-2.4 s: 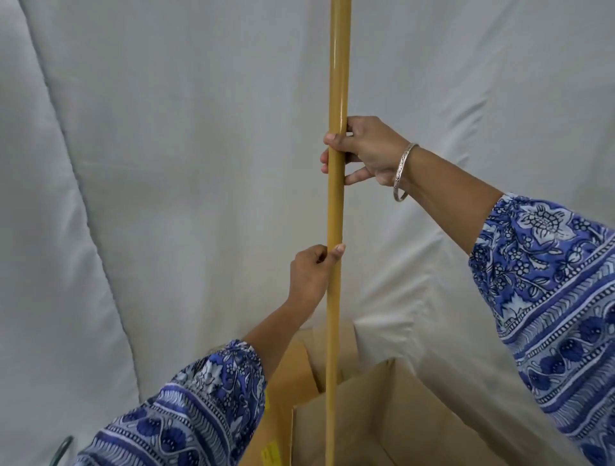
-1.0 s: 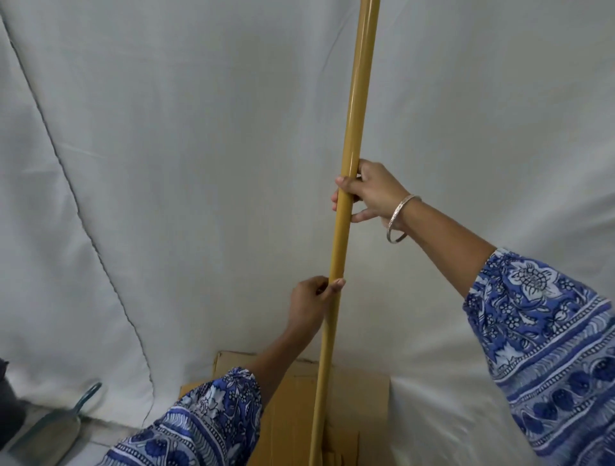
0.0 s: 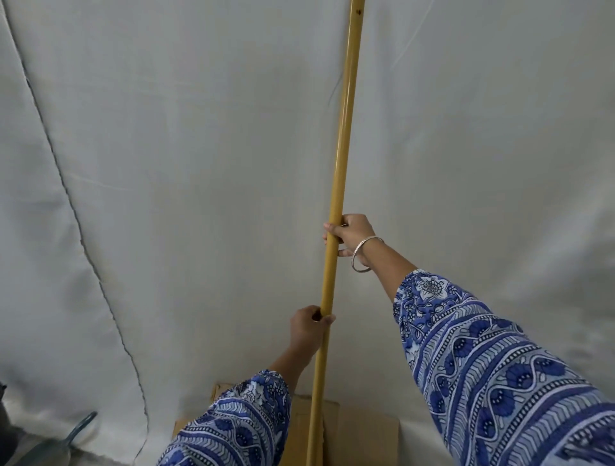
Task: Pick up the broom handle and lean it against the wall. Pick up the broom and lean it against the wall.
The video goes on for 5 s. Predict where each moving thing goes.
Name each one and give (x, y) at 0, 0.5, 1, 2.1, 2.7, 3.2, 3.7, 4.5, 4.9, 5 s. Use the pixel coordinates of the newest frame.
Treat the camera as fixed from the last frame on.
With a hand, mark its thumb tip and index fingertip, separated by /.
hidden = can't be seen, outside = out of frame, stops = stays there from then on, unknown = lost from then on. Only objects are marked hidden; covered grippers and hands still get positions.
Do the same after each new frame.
blue flat mop with long yellow handle: (329, 288) (329, 288) outside stops
left hand: (333, 314)/(330, 320) (336, 313)/(330, 313) (308, 321)/(280, 309) outside outside outside outside outside outside outside
right hand: (323, 225)/(325, 227) (322, 231)/(330, 232) (338, 210)/(367, 195) outside unknown

